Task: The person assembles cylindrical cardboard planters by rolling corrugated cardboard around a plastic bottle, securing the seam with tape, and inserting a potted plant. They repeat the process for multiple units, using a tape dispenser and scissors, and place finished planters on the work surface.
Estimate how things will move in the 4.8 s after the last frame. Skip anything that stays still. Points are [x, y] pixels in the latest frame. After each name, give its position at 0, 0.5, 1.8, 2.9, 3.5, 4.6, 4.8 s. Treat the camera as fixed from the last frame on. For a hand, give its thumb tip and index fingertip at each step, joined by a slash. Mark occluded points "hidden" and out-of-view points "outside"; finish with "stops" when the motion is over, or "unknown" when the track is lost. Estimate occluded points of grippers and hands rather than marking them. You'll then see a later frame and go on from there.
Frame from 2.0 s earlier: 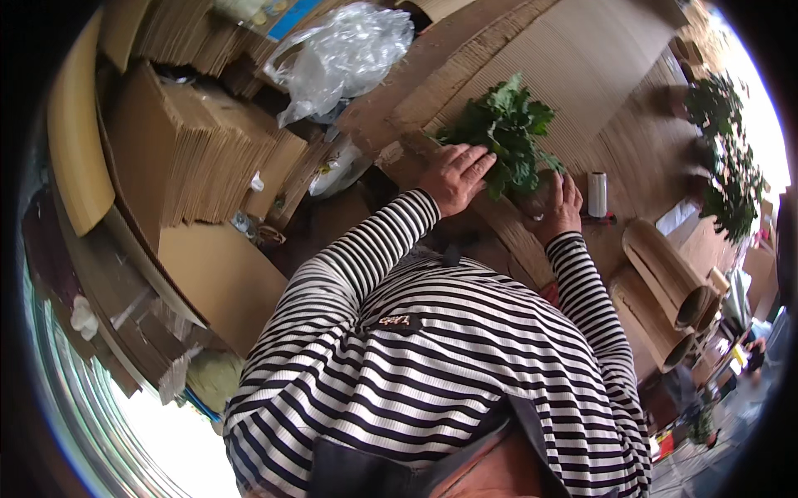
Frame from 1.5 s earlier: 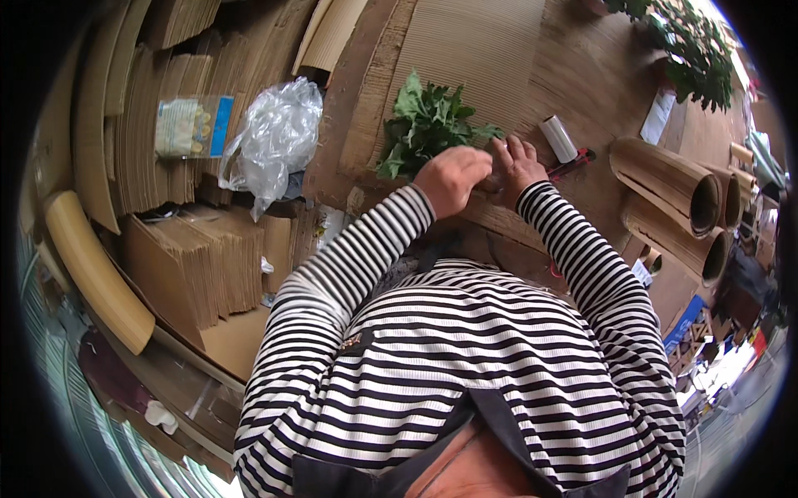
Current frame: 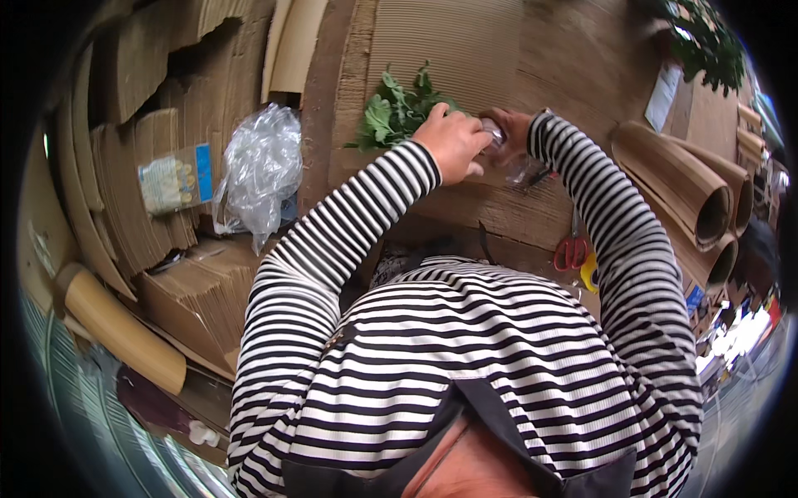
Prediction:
leafy plant in plastic-wrapped pot: [430, 115] [500, 128] [513, 109] hidden hidden [528, 112] [529, 119]
long corrugated cardboard wrapping sheet: [443, 81] [438, 88] [443, 102] [433, 90] [433, 84] [448, 110] [449, 128]
left hand: [473, 170]/[485, 138] [468, 150]/[486, 113] [478, 71]/[472, 64] [459, 53]/[436, 57] [448, 50]/[428, 52] [477, 121]/[482, 78] [484, 147]/[479, 99]
right hand: [496, 163]/[483, 113] [511, 164]/[517, 99] [529, 121]/[557, 81] [497, 113]/[500, 73] [500, 110]/[504, 48] [508, 128]/[520, 103] [508, 159]/[543, 108]

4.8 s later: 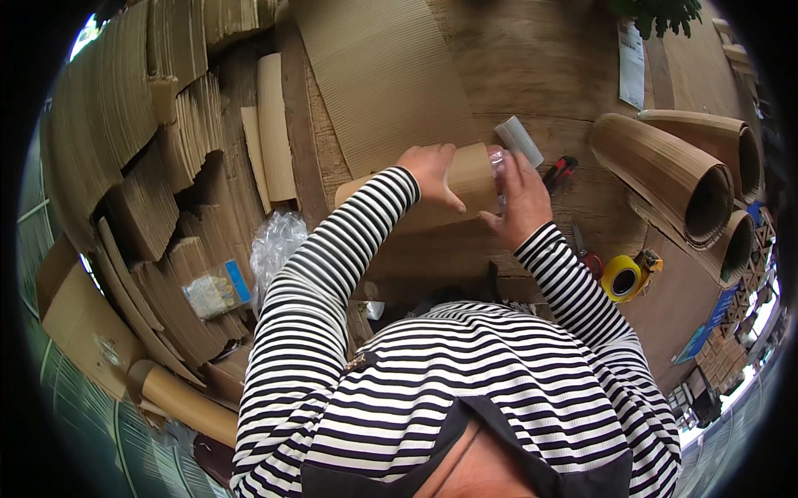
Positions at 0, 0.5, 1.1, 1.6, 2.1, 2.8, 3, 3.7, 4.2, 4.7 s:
leafy plant in plastic-wrapped pot: [496, 164] hidden hidden hidden [485, 124] [486, 142] [481, 127] [467, 80] [442, 66] [486, 158]
long corrugated cardboard wrapping sheet: [426, 197] [420, 184] [409, 185] [411, 173] [415, 155] [417, 189] [412, 183] [395, 132] [381, 100] [415, 194]
left hand: [460, 208]/[446, 158] [452, 160]/[447, 140] [411, 143]/[399, 156] [388, 146]/[372, 149] [437, 151]/[431, 103] [445, 188]/[443, 145] [439, 166]/[445, 141] [425, 119]/[417, 86] [409, 89]/[393, 51] [454, 196]/[441, 142]
right hand: [487, 211]/[504, 150] [485, 183]/[464, 132] [492, 200]/[474, 140] [482, 184]/[459, 115] [469, 102]/[488, 67] [480, 210]/[473, 161] [476, 181]/[438, 138] [460, 126]/[431, 84] [424, 74]/[410, 30] [466, 195]/[486, 140]

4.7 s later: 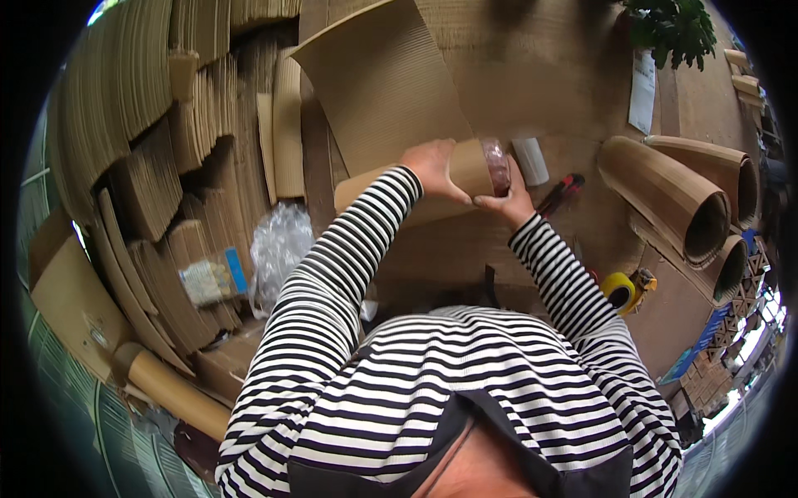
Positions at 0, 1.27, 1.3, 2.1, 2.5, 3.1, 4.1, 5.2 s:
leafy plant in plastic-wrapped pot: [496, 167] [429, 199] [429, 198] [434, 181] [436, 189] [440, 198] hidden [504, 229]
long corrugated cardboard wrapping sheet: [424, 197] [453, 190] [454, 189] [456, 174] [458, 183] [463, 187] [446, 264] [435, 272]
left hand: [464, 202]/[453, 148] [526, 179]/[514, 151] [526, 177]/[514, 149] [528, 122]/[515, 103] [529, 144]/[518, 128] [517, 160]/[510, 152] [474, 219]/[467, 219] [462, 238]/[460, 238]
right hand: [474, 202]/[497, 150] [531, 234]/[496, 187] [533, 233]/[499, 188] [538, 219]/[513, 177] [529, 230]/[513, 182] [535, 226]/[492, 179] [502, 267]/[479, 224] [500, 269]/[473, 238]

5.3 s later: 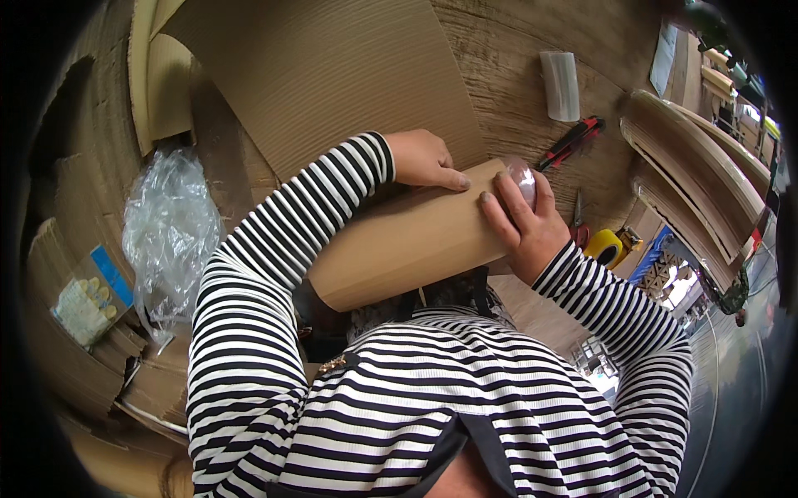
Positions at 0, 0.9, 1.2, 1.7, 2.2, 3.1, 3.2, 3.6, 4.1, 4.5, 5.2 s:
leafy plant in plastic-wrapped pot: [520, 182] [495, 173] [497, 179] [499, 188] [503, 199] [511, 219] [515, 220] [514, 216] [513, 210] [506, 205] [501, 210]
long corrugated cardboard wrapping sheet: [411, 240] [425, 255] [398, 233] [411, 240] [382, 243] [387, 236] [385, 233] [384, 227] [391, 235] [396, 238] [392, 252]
square corrugated cardboard offcut: hidden hidden hidden hidden hidden hidden hidden hidden hidden [328, 123] [269, 135]
red and black utility knife: [569, 144] [569, 144] [569, 144] [569, 144] [569, 144] [430, 190] [369, 212] [315, 242] [453, 188] [530, 143] [539, 140]
left hand: [466, 187]/[439, 181] [437, 193]/[429, 183] [461, 230]/[412, 146] [441, 235]/[423, 166] [443, 258]/[427, 188] [458, 241]/[448, 194] [464, 239]/[456, 190] [465, 233]/[461, 184] [456, 246]/[447, 197] [452, 250]/[440, 200] [450, 255]/[436, 210]
right hand: [506, 234]/[484, 196] [494, 233]/[463, 189] [473, 207]/[441, 142] [484, 184]/[468, 157] [470, 250]/[464, 164] [466, 186]/[429, 158] [411, 196]/[370, 177] [364, 217]/[316, 218] [477, 166]/[428, 164] [555, 134]/[517, 119] [367, 71]/[371, 59]

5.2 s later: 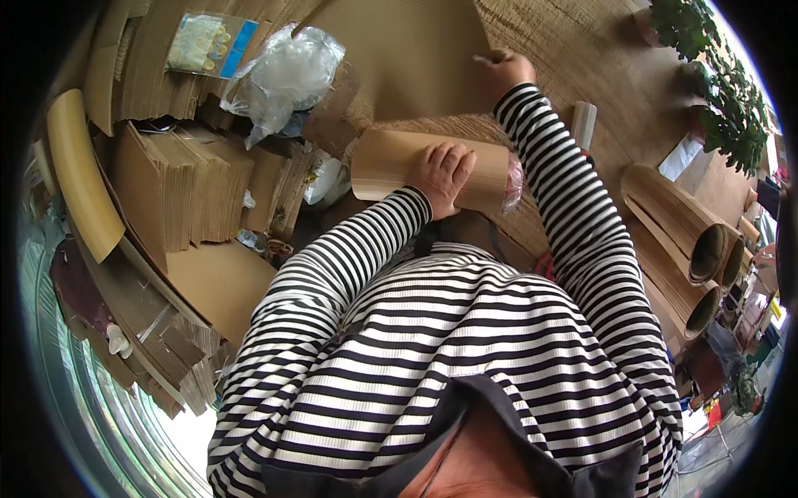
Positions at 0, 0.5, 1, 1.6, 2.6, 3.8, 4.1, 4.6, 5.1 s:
leafy plant in plastic-wrapped pot: [514, 182] hidden hidden hidden [502, 195] hidden hidden hidden [514, 197]
long corrugated cardboard wrapping sheet: [426, 169] [430, 170] [449, 185] [444, 177] [456, 196] [430, 181] [438, 183] [432, 183] [428, 175]
square corrugated cardboard offcut: [411, 52] [470, 20] stops
yellow tape dispenser: [586, 294] [586, 294] [586, 294] [586, 294] [577, 294] [512, 220] [511, 214] [517, 215] [500, 260]
left hand: [461, 203]/[474, 153] [464, 208]/[474, 154] [489, 151]/[490, 140] [498, 149]/[497, 144] [457, 194]/[481, 174] [476, 209]/[498, 195] [477, 213]/[495, 191] [477, 214]/[504, 200] [474, 211]/[496, 187]
right hand: [482, 56]/[486, 56] [485, 213]/[493, 147] [493, 203]/[491, 154] [490, 201]/[486, 165] [571, 286]/[590, 305] [515, 211]/[539, 187] [511, 205]/[542, 183] [510, 202]/[526, 186] [500, 271]/[529, 240]

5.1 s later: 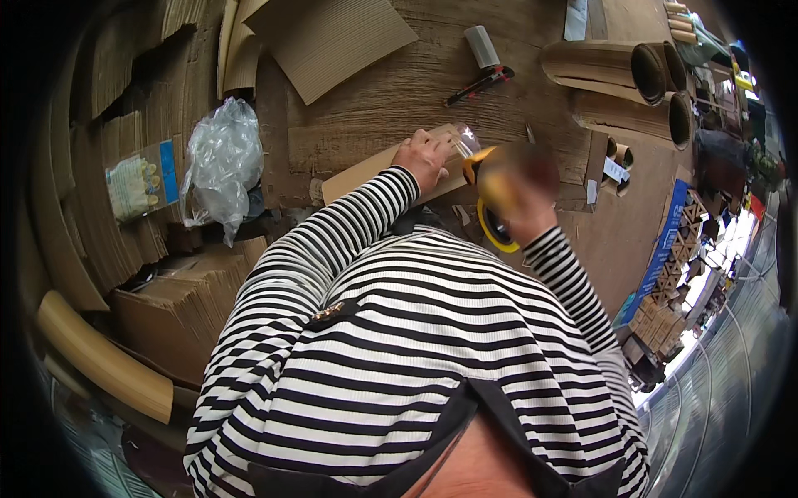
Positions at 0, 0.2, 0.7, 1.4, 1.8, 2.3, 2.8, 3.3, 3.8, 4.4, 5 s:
leafy plant in plastic-wrapped pot: [468, 141] [470, 140] [454, 136] [441, 118] [433, 74] [433, 79] [450, 74] [434, 80] [432, 78] [430, 76] [402, 79]
long corrugated cardboard wrapping sheet: [389, 171] [392, 166] [383, 165] [384, 148] [357, 103] [379, 117] [403, 129] [399, 130] [369, 127] [374, 118] [376, 145]
yellow tape dispenser: [491, 193] [492, 192] [528, 230] [502, 177] [504, 111] [536, 165] [510, 91] [488, 83] [506, 84] [488, 113] [477, 96]
left hand: [444, 173]/[448, 143] [442, 174]/[450, 141] [445, 173]/[437, 115] [418, 121]/[409, 98] [421, 115]/[413, 53] [418, 111]/[414, 54] [436, 76]/[440, 84] [421, 68]/[415, 71] [431, 121]/[423, 66] [411, 98]/[405, 54] [406, 124]/[384, 65]
right hand: [498, 204]/[503, 164] [489, 212]/[496, 175] [488, 235]/[494, 192] [468, 205]/[471, 171] [455, 144]/[464, 107] [506, 206]/[517, 173] [483, 149]/[489, 109] [473, 141]/[475, 103] [471, 132]/[472, 98] [469, 155]/[467, 124] [445, 142]/[444, 106]

